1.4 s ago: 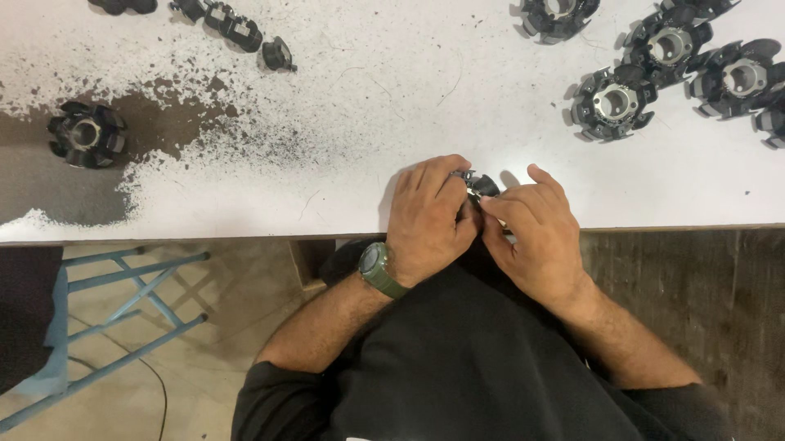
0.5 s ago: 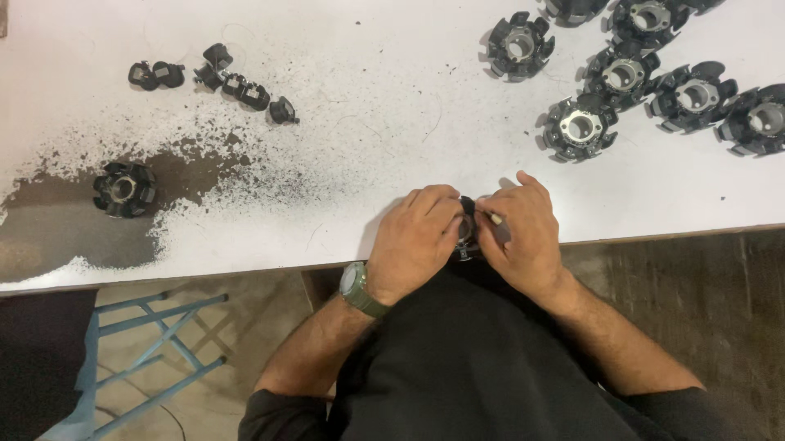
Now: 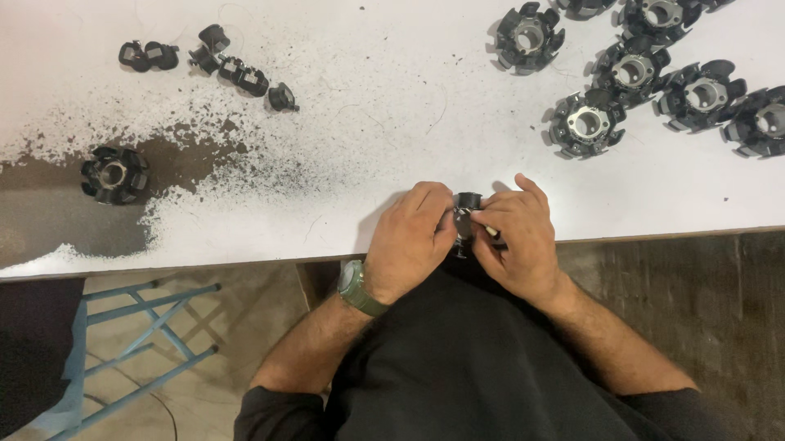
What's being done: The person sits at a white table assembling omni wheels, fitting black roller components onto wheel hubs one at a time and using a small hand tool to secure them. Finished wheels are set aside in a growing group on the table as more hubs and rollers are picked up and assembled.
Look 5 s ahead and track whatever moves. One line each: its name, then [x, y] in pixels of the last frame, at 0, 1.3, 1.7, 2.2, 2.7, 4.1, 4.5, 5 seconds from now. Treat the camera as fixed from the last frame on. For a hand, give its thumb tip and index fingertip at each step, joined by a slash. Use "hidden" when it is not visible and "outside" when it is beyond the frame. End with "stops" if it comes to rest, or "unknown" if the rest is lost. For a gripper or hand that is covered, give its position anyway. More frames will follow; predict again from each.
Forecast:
small blade tool with taped handle: [488, 229] [557, 117] [490, 185] [525, 208] [483, 225] [480, 223] [486, 213] [484, 218]
black wheel hub with metal center: [462, 224] [619, 70] stops
black wheel hub with metal center: [114, 174] [121, 173] [282, 181] [448, 215] [450, 217] stops
left hand: [448, 218]/[447, 202] [146, 149]/[38, 154] [328, 211]/[239, 122] [463, 269]/[471, 168] [445, 216]/[441, 201] [448, 211]/[441, 207] [433, 207]/[431, 198] [434, 216]/[433, 204]
right hand: [476, 226]/[478, 215] [560, 132]/[569, 121] [492, 193]/[496, 175] [526, 217]/[538, 198] [473, 230]/[475, 212] [476, 225]/[469, 212] [476, 210]/[478, 198] [472, 216]/[475, 203]

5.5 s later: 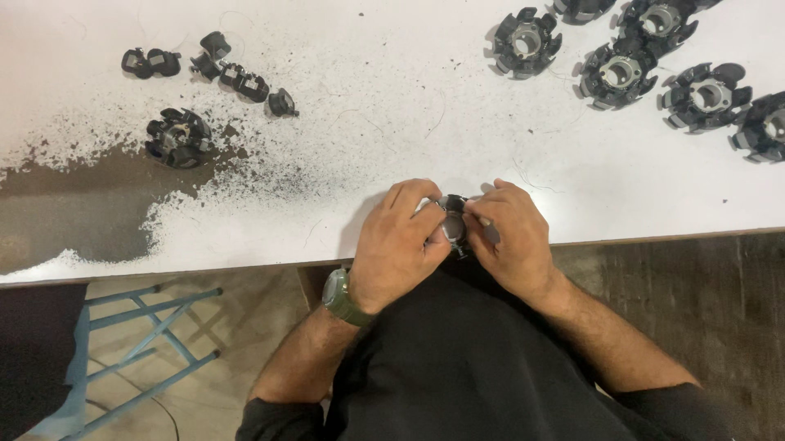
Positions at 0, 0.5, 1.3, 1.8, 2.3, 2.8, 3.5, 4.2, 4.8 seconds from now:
small blade tool with taped handle: [482, 220] [480, 232] [478, 233] [564, 169] [671, 119] [555, 188] [486, 231] [483, 231] [491, 222]
black wheel hub with metal center: [451, 227] [451, 226] [454, 225] [533, 171] [642, 126] [637, 131] stops
black wheel hub with metal center: [178, 137] [178, 137] [178, 137] [178, 137] [231, 149] [445, 221] [453, 220] [453, 221] [459, 219]
left hand: [440, 227]/[442, 216] [438, 212]/[434, 202] [439, 224]/[437, 214] [393, 212]/[378, 194] [272, 183]/[162, 127] [472, 254]/[447, 170] [454, 225]/[449, 205] [450, 220]/[449, 208] [459, 216]/[454, 206]
right hand: [468, 218]/[470, 205] [463, 229]/[472, 219] [465, 228]/[468, 218] [547, 167]/[552, 158] [666, 142]/[678, 126] [551, 192]/[564, 181] [477, 231]/[481, 216] [473, 230]/[474, 215] [481, 223]/[479, 210]

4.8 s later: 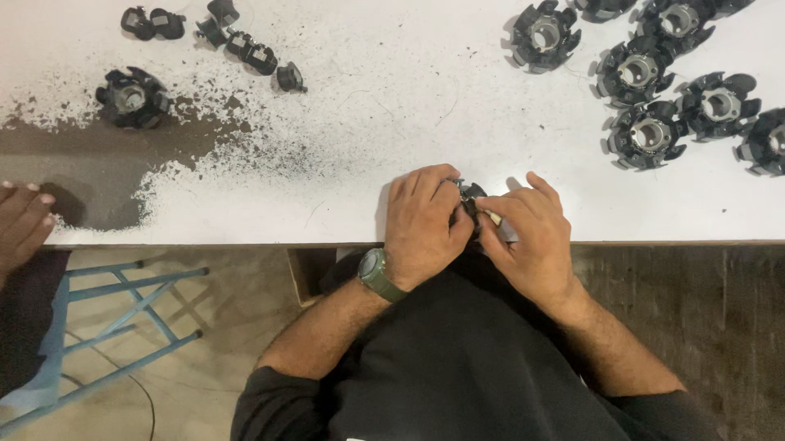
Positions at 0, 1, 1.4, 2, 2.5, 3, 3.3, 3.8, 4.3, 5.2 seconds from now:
small blade tool with taped handle: [492, 217] [495, 217] [491, 211] [484, 210] [487, 219] [482, 223] [484, 221] [634, 143] [594, 166] [487, 218]
black wheel hub with metal center: [461, 211] [459, 210] [454, 212] [452, 212] [453, 214] [456, 217] [462, 217] [570, 89] stops
black wheel hub with metal center: [133, 98] [133, 98] [133, 98] [133, 98] [133, 98] [133, 98] [133, 98] [133, 98] [245, 135] [458, 205]
left hand: [460, 209]/[456, 198] [454, 200]/[445, 189] [457, 210]/[447, 192] [446, 198]/[447, 187] [444, 198]/[446, 186] [441, 209]/[444, 196] [451, 214]/[452, 201] [250, 132]/[179, 107] [287, 176]/[208, 84] [454, 208]/[451, 187]
right hand: [482, 217]/[481, 203] [489, 216]/[488, 206] [482, 205]/[484, 197] [472, 209]/[478, 198] [473, 217]/[479, 205] [472, 220]/[473, 210] [473, 218]/[474, 210] [628, 156]/[642, 144] [594, 175]/[612, 162] [477, 214]/[482, 202]

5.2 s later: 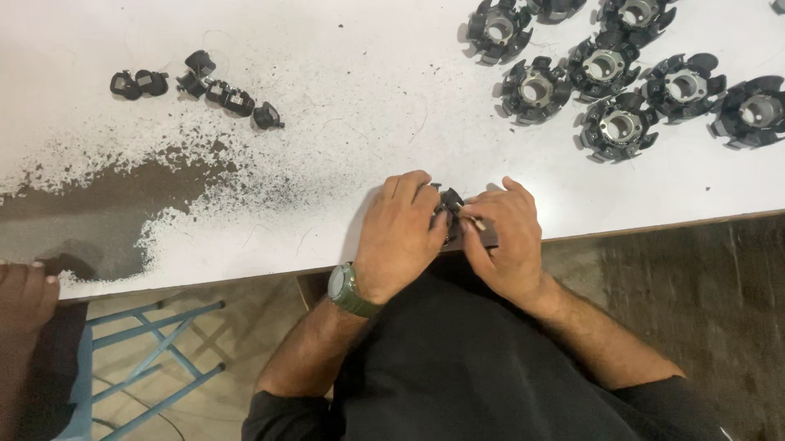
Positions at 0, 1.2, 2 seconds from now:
left hand: [443, 218]/[437, 197] [443, 214]/[437, 205] [432, 204]/[432, 191]
right hand: [467, 221]/[468, 208] [466, 222]/[467, 208] [463, 204]/[467, 192]

